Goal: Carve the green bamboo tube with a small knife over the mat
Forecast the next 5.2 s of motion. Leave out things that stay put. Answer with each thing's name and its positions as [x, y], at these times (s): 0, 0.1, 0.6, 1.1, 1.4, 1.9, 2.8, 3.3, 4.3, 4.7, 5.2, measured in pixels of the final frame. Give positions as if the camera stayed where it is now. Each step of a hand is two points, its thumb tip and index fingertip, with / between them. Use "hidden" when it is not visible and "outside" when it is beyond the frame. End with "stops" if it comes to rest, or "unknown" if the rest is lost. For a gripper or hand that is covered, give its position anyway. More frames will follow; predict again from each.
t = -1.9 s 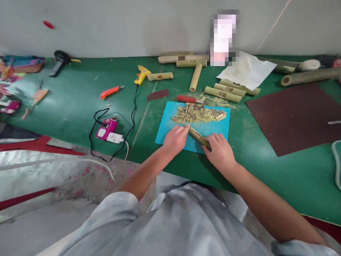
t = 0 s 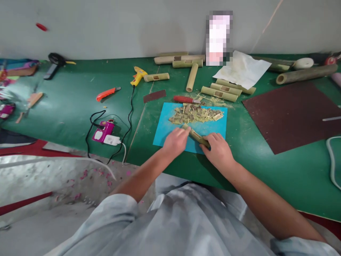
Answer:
small carving knife: [189, 129] [191, 132] [192, 132] [195, 137] [195, 136] [193, 134] [196, 136] [183, 124] [191, 130] [188, 124] [191, 129]

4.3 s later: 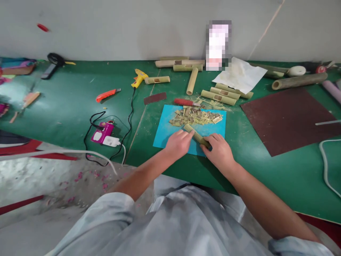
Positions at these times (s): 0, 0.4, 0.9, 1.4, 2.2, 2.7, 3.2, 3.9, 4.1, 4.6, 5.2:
small carving knife: [192, 132] [189, 126] [192, 131] [197, 138] [199, 139] [190, 128] [189, 124] [197, 136] [188, 125] [197, 134] [203, 94]
left hand: [189, 134]/[192, 129] [189, 134]/[192, 128] [191, 137]/[194, 131] [193, 138]/[196, 133] [194, 138]/[197, 132] [191, 135]/[193, 129] [191, 134]/[195, 129] [194, 137]/[197, 131] [191, 134]/[194, 129] [196, 136]/[199, 133] [202, 92]/[207, 87]

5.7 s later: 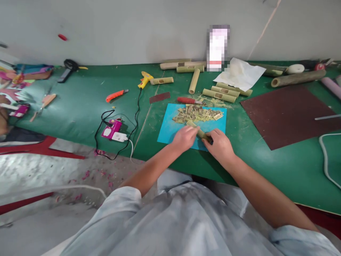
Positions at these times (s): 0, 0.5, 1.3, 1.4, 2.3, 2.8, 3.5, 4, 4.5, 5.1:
green bamboo tube with a notch: [200, 132] [199, 130] [206, 124] [206, 124] [207, 125] [206, 130] stops
small carving knife: [198, 129] [194, 101] [195, 109] [196, 109] [198, 113] [196, 117] [205, 131] [198, 118] [200, 122] [205, 129]
left hand: [197, 132]/[199, 128] [189, 103]/[193, 101] [192, 112]/[197, 108] [193, 113]/[198, 109] [195, 115]/[199, 112] [196, 121]/[199, 118] [199, 129]/[204, 126] [196, 120]/[199, 117] [200, 128]/[204, 126] [202, 133]/[207, 130]
right hand: [205, 139]/[206, 139] [205, 138]/[205, 136] [211, 132]/[212, 131] [211, 133]/[211, 131] [211, 132]/[214, 133] [208, 136]/[210, 137] [207, 137]/[212, 140] stops

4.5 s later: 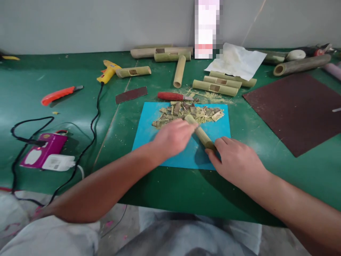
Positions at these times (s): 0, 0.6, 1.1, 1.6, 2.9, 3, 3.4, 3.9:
small carving knife: [195, 127] [202, 136] [191, 118] [196, 126] [205, 139] [205, 138] [196, 124] [192, 118]
left hand: [196, 136]/[201, 131] [200, 142]/[206, 137] [195, 131]/[198, 127] [196, 133]/[201, 129] [200, 141]/[206, 137] [201, 142]/[206, 138] [196, 134]/[201, 128] [193, 131]/[197, 125]

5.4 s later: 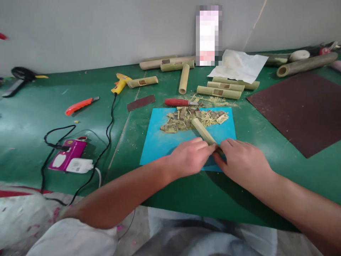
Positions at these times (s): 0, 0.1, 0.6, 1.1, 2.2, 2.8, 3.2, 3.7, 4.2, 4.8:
small carving knife: [213, 146] [200, 125] [210, 138] [208, 136] [195, 120] [194, 120] [194, 121] [194, 121] [192, 119] [192, 119]
left hand: [206, 144]/[212, 139] [202, 134]/[205, 129] [203, 137]/[209, 132] [201, 136]/[207, 131] [193, 123]/[195, 118] [192, 125]/[195, 119] [192, 125]/[195, 120] [192, 125]/[195, 120] [190, 122]/[193, 118] [190, 123]/[193, 118]
right hand: [217, 149]/[224, 154] [216, 150]/[225, 155] [216, 151]/[224, 155] [216, 150]/[224, 155] [214, 151]/[224, 155] [213, 150]/[207, 133] [208, 147]/[203, 129] [208, 145]/[201, 132] [207, 144]/[205, 128] [209, 145]/[205, 135]

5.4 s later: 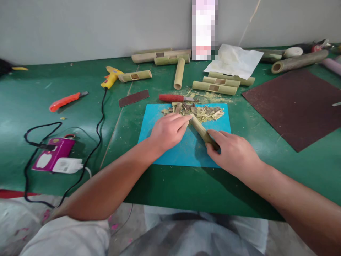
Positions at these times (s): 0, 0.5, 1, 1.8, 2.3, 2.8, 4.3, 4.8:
small carving knife: [190, 117] [192, 118] [194, 118] [194, 117] [193, 116] [207, 138] [208, 143] [208, 144]
left hand: [187, 122]/[192, 117] [188, 123]/[194, 117] [194, 127]/[197, 123] [196, 128]/[198, 124] [192, 125]/[196, 119] [202, 138]/[207, 133] [204, 141]/[206, 140] [203, 139]/[205, 139]
right hand: [211, 143]/[209, 139] [209, 146]/[210, 139] [209, 147]/[213, 147] [210, 150]/[220, 154] stops

